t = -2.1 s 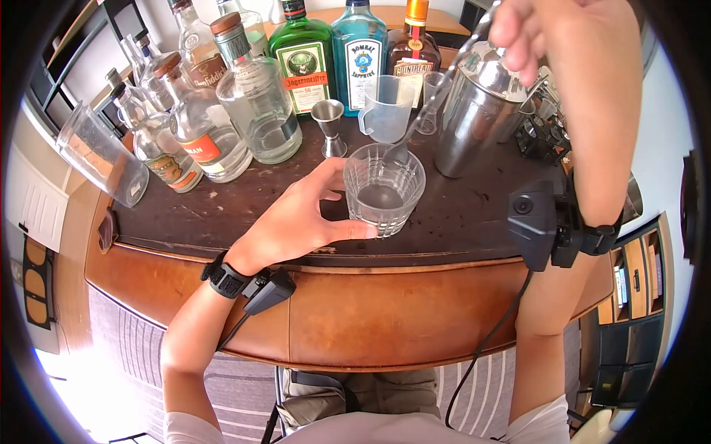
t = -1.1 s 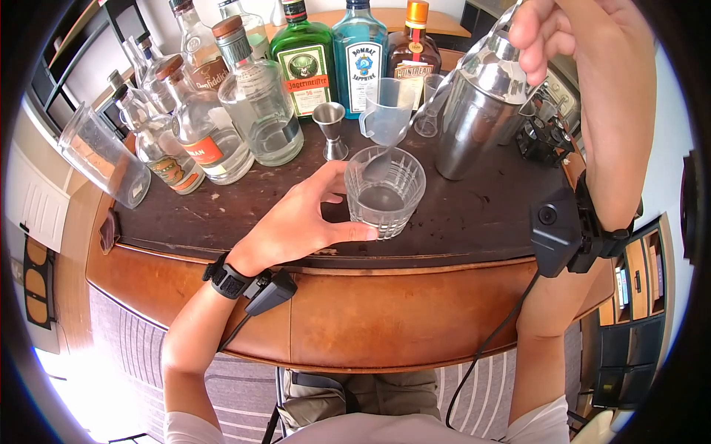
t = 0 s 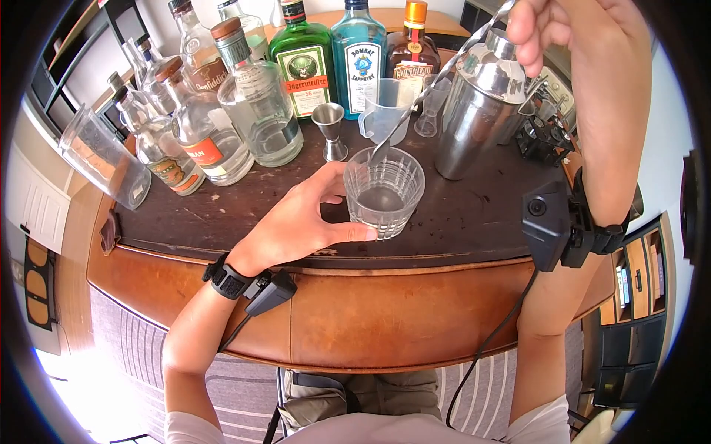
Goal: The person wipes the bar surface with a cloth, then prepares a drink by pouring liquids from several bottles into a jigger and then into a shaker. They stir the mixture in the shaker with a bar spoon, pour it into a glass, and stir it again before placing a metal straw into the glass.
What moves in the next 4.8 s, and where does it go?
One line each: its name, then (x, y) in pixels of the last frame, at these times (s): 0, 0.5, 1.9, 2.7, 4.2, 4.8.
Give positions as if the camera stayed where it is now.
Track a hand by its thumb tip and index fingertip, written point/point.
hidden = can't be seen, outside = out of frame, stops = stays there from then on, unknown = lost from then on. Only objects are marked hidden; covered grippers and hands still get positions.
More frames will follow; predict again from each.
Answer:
twisted metal bar spoon: (442, 73) (513, 58) (529, 71) hidden hidden hidden
left hand: (376, 235)/(363, 172) (376, 234)/(362, 170) (376, 235)/(366, 171) (374, 235)/(360, 170) (372, 238)/(363, 173) (285, 196)/(307, 170)

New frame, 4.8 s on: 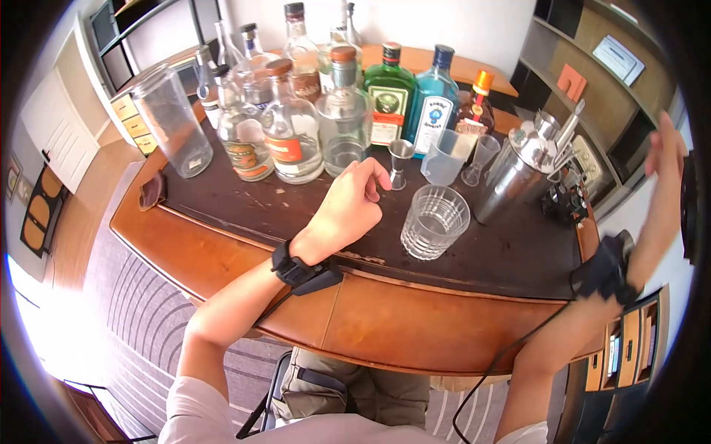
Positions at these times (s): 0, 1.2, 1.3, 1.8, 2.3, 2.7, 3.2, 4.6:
tall clear plastic jar: (172, 122) (172, 122) (172, 123) (174, 123) (174, 126) (170, 154) (217, 153) (268, 161)
left hand: (358, 206)/(382, 189) (171, 134)/(149, 136) (181, 126)/(152, 129) (188, 120)/(157, 121) (187, 124)/(151, 129) (182, 157)/(158, 136) (251, 196)/(188, 133) (308, 195)/(244, 139)
right hand: (664, 122)/(654, 127) (415, 251)/(464, 188) (413, 248)/(465, 187) (412, 247)/(455, 192) (412, 244)/(452, 194) stops

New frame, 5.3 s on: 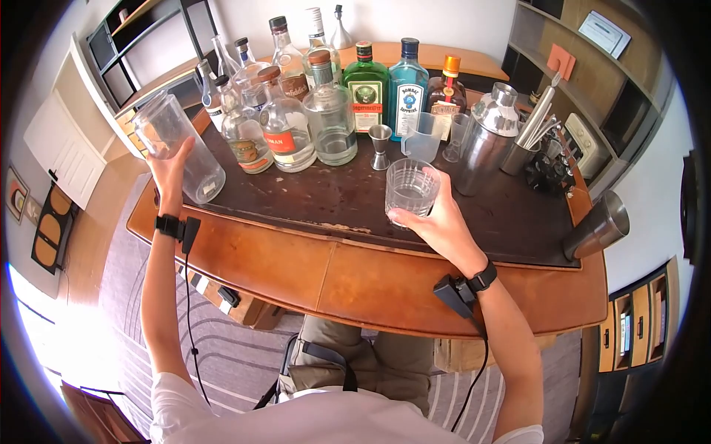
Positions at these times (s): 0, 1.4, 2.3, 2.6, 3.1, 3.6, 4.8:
left hand: (189, 139)/(159, 140) (152, 268)/(151, 263) (232, 295)/(229, 300) (234, 294)/(230, 298) (237, 297)/(233, 298) (245, 299)/(242, 295) (327, 328)/(332, 312)
right hand: (393, 212)/(424, 172) (401, 218)/(436, 163) (438, 208)/(467, 149) (417, 225)/(446, 157) (419, 219)/(453, 155) (557, 131)/(554, 142) (536, 122)/(530, 111)

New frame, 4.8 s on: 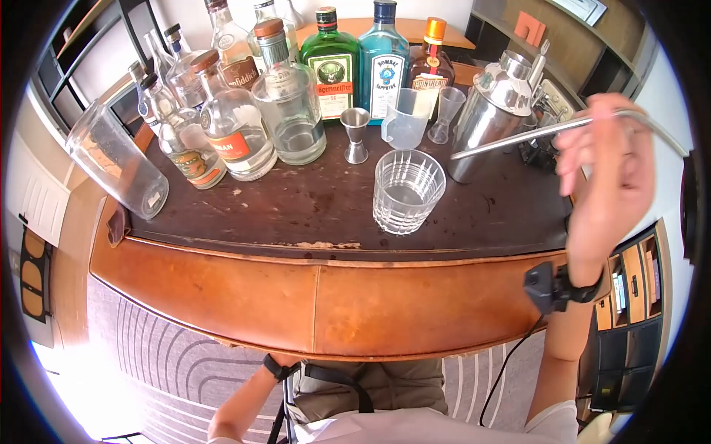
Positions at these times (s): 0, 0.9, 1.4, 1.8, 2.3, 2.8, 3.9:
cut-glass tumbler: (408, 191) (408, 191) (408, 191) (410, 174) (395, 155) stops
bent metal straw: (567, 125) (429, 227) (429, 228) (428, 198) (397, 167) (403, 173) (403, 173)
left hand: (324, 347)/(325, 328) (338, 127)/(349, 136) (365, 176)/(380, 176) (341, 145)/(382, 154) (345, 149)/(363, 151) (367, 200)/(386, 200) (376, 206)/(408, 201)
right hand: (603, 115)/(587, 96) (420, 225)/(429, 197) (402, 227)/(439, 156) (393, 197)/(429, 149) (380, 178)/(413, 131) (465, 159)/(453, 140) (458, 178)/(454, 160)

